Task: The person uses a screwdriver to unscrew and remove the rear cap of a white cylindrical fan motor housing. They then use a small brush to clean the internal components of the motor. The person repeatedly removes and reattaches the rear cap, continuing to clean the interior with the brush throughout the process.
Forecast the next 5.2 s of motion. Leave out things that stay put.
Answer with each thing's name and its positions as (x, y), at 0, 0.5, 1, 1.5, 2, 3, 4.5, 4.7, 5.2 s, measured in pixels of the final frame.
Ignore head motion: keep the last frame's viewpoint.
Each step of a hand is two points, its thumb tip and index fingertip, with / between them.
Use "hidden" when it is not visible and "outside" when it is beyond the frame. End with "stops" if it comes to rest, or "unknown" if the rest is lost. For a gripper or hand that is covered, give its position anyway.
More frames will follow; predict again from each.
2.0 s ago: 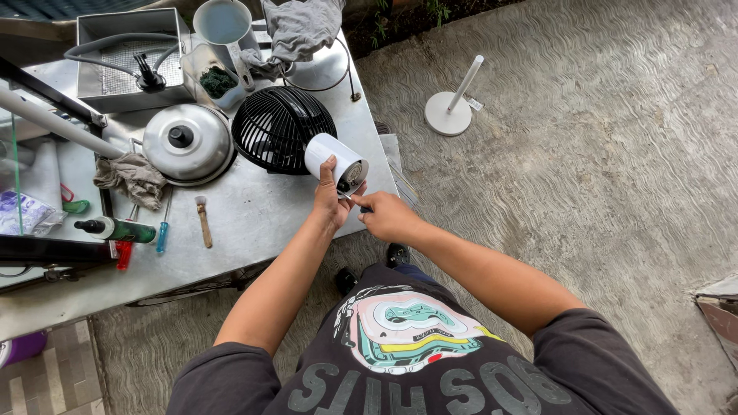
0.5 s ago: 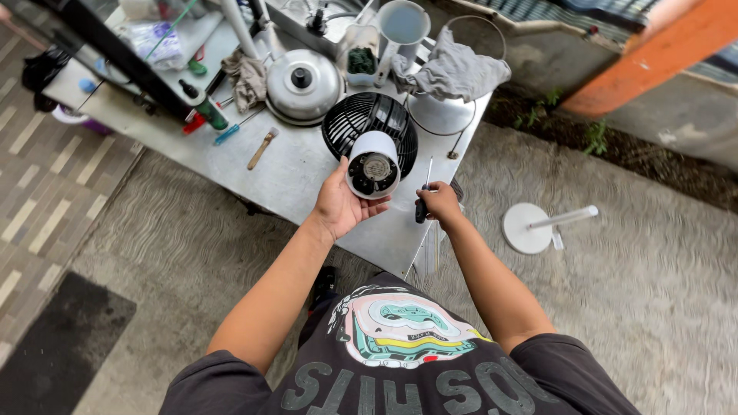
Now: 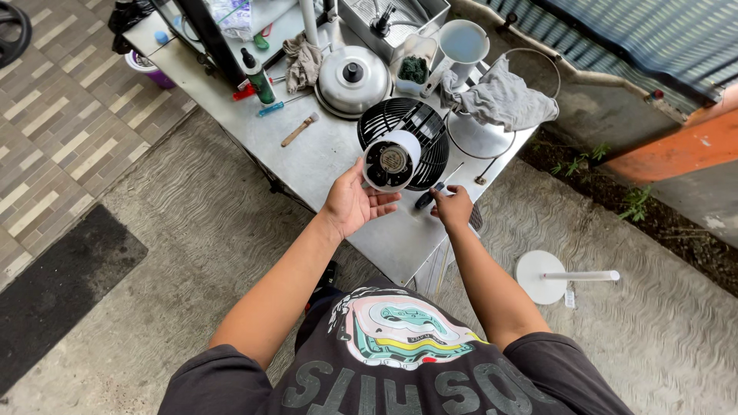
fan head with black grille and white motor housing: (400, 145) (395, 146) (388, 145) (384, 148) (383, 158) stops
dark-handled screwdriver: (436, 190) (421, 188) hidden hidden hidden hidden hidden hidden hidden
left hand: (358, 159)/(384, 168) (358, 172)/(368, 181) (358, 172)/(363, 176) (360, 183)/(358, 182) (348, 199)/(353, 197) (296, 229)/(303, 212) (152, 68)/(155, 69) outside outside
right hand: (432, 190)/(448, 188) (434, 178)/(431, 185) (409, 175)/(410, 159) (397, 194)/(406, 171) (384, 208)/(399, 183) (360, 220)/(385, 206) (263, 28)/(264, 26) outside outside

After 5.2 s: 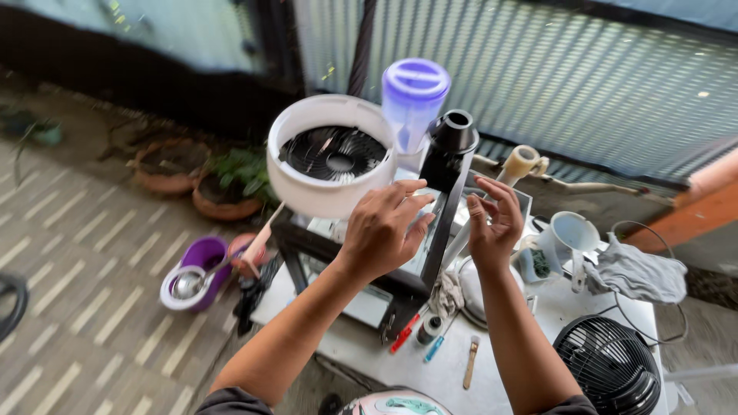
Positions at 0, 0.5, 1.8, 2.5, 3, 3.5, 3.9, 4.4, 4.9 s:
fan head with black grille and white motor housing: (608, 364) (608, 364) (608, 364) (608, 364) (545, 380) (576, 404) outside (602, 414) (604, 405)
black conical rear cap: (455, 131) (454, 159) (529, 346) outside outside outside outside outside outside
left hand: (427, 218)/(427, 200) (438, 189)/(449, 151) (494, 384)/(524, 364) outside outside/(480, 377) outside outside (583, 400)/outside (549, 376)/(567, 406)
right hand: (471, 198)/(479, 182) (447, 178)/(482, 153) (528, 388)/(569, 357) outside outside outside outside outside outside

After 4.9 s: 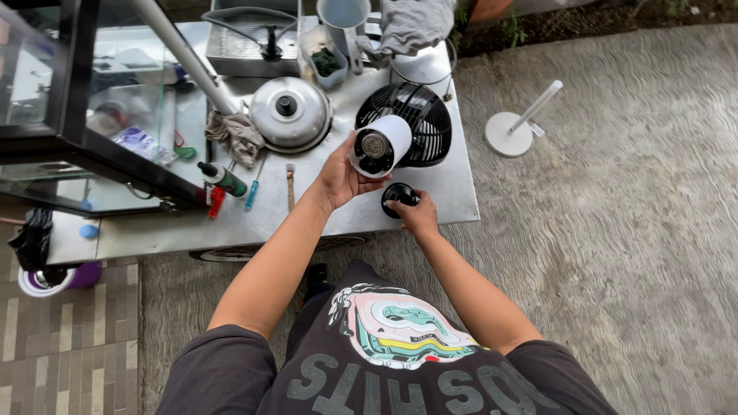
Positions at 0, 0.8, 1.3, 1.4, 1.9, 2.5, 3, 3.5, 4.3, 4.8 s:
fan head with black grille and white motor housing: (397, 130) (393, 117) (374, 118) (375, 118) (367, 103) (419, 99) (417, 102) (399, 105) (386, 112) (386, 113)
dark-handled screwdriver: hidden hidden hidden hidden hidden (446, 151) (446, 159) (456, 156) (437, 168) (437, 168)
black conical rear cap: (398, 199) (334, 178) (289, 162) stops
left hand: (351, 133)/(382, 152) (332, 136)/(334, 124) (318, 146)/(322, 152) (319, 149)/(321, 156) (313, 129)/(317, 133) (376, 111)/(371, 129) (395, 128)/(389, 145) (394, 137)/(376, 120) (385, 152)/(367, 126) (385, 155)/(364, 127)
right hand: (390, 204)/(415, 194) (365, 184)/(380, 177) (361, 157)/(364, 154) (363, 153)/(362, 155) (387, 147)/(375, 154) (434, 152)/(448, 148) (448, 173)/(458, 166) (455, 180)/(449, 173) (438, 185)/(443, 162) (439, 184)/(445, 159)

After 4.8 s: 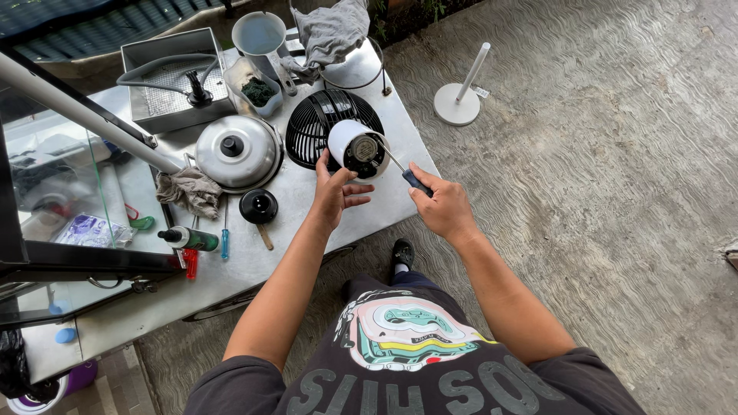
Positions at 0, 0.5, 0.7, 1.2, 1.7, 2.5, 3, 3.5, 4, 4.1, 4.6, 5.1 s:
fan head with black grille and white motor housing: (339, 135) (334, 143) (335, 148) (331, 150) (325, 144) (325, 127) stops
dark-handled screwdriver: (406, 173) (407, 184) (406, 191) (414, 206) (400, 181) (419, 153) (433, 128) (436, 129) (434, 129) (436, 128) (435, 134) (421, 129)
left hand: (352, 174)/(324, 152) (337, 176)/(343, 177) (329, 173)/(370, 182) (361, 174)/(375, 178) (360, 166)/(370, 171) (370, 139)/(370, 146) (383, 129)/(376, 136) (382, 131)/(375, 138) (380, 130)/(375, 141) (380, 129)/(375, 140) (377, 128)/(372, 140) (365, 123)/(369, 133)
right hand: (412, 188)/(410, 162) (414, 199)/(411, 175) (415, 207)/(410, 185) (421, 207)/(408, 199) (422, 206)/(408, 185) (428, 152)/(427, 163) (438, 121)/(442, 140) (436, 127)/(443, 135) (436, 114)/(440, 138) (436, 118)/(439, 136) (437, 130)/(433, 136) (432, 131)/(412, 130)

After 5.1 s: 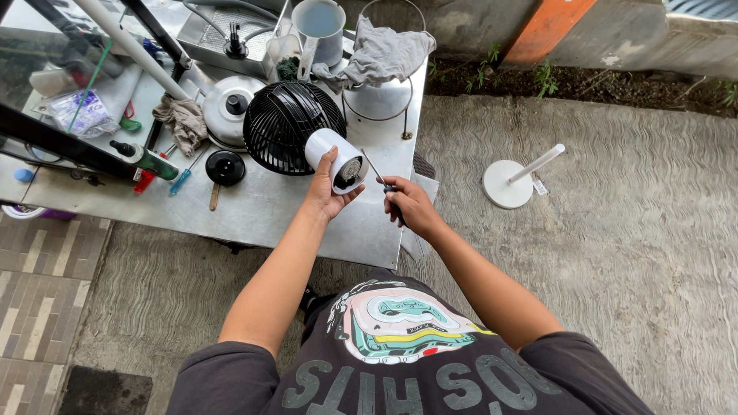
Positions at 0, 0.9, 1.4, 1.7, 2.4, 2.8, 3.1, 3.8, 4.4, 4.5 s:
dark-handled screwdriver: (385, 186) (388, 182) (391, 181) (396, 180) (378, 187) (403, 176) (409, 177) (383, 194) stops
right hand: (392, 194)/(378, 181) (385, 194)/(384, 173) (388, 190)/(389, 184) (378, 188)/(384, 185) (362, 185)/(364, 185) (389, 176)/(389, 179) (404, 183)/(405, 167) (382, 204)/(377, 183) (385, 201)/(379, 187) (391, 195)/(380, 186)

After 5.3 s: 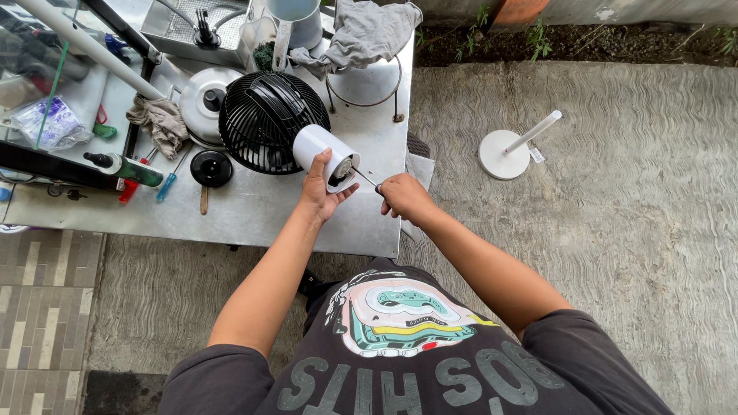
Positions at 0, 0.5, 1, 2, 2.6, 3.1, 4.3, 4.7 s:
dark-handled screwdriver: (376, 187) (374, 183) (375, 186) (378, 193) (390, 189) (356, 164) (399, 175) (354, 198)
left hand: (326, 154)/(340, 159) (322, 151)/(337, 157) (323, 150)/(336, 157) (319, 150)/(333, 155) (318, 145)/(334, 153) (320, 141)/(335, 147) (305, 144)/(331, 148) (291, 136)/(324, 141)
right hand: (380, 188)/(380, 202) (378, 188)/(377, 180) (374, 197)/(382, 177) (371, 204)/(378, 185) (390, 199)/(388, 192) (348, 171)/(351, 160) (394, 184)/(391, 160) (357, 213)/(341, 189)

